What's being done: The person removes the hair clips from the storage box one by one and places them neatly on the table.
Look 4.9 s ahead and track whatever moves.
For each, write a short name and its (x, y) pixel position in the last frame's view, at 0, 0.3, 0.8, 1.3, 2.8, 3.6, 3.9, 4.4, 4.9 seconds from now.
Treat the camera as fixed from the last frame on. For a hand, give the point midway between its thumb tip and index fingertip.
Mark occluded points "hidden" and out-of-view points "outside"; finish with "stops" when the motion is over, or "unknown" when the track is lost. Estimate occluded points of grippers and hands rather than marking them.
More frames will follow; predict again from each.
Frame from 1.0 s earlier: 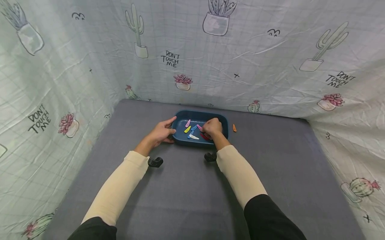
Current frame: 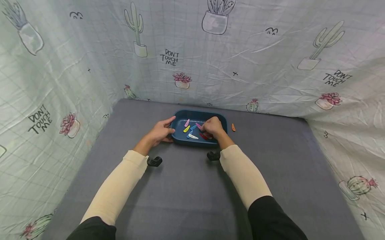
bright pink hair clip: (199, 126) (200, 127) (202, 126) (204, 125) (215, 122) (220, 121) (222, 121) (225, 121) (227, 121)
right hand: (201, 130) (203, 129) (204, 129) (205, 129) (216, 125) (220, 124) (222, 123) (225, 123) (227, 123)

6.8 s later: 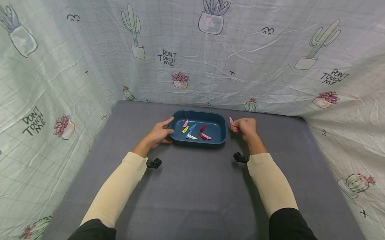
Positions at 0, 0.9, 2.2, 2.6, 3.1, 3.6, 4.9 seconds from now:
right hand: (231, 124) (233, 124) (236, 125) (236, 126) stops

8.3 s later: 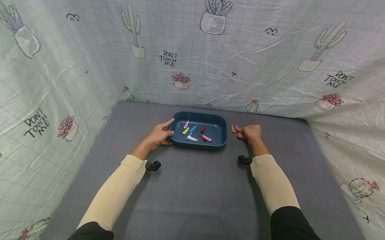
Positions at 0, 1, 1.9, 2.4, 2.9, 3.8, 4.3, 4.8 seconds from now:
right hand: (237, 129) (239, 130) (235, 130) (231, 130) (228, 130) (219, 129) (213, 130) (206, 132)

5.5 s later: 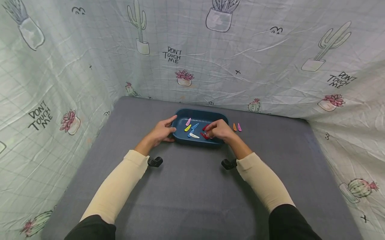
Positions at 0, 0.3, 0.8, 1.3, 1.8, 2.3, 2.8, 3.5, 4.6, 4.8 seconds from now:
red hair clip: (205, 136) (205, 136) (205, 136) (203, 135) (203, 135) (203, 135) (202, 135) (203, 127) (205, 122) (205, 121)
right hand: (205, 134) (205, 135) (205, 135) (205, 136) (205, 137) (205, 137) (204, 137) (204, 130) (205, 124) (206, 123)

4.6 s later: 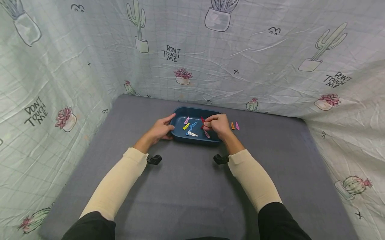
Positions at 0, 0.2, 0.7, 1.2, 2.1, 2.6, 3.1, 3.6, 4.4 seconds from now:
red hair clip: (203, 121) (203, 120) (207, 117) (210, 117) (214, 116) (218, 116) (224, 116) (228, 116) (234, 117)
right hand: (203, 123) (204, 122) (207, 120) (210, 120) (213, 118) (218, 117) (224, 117) (228, 117) (234, 119)

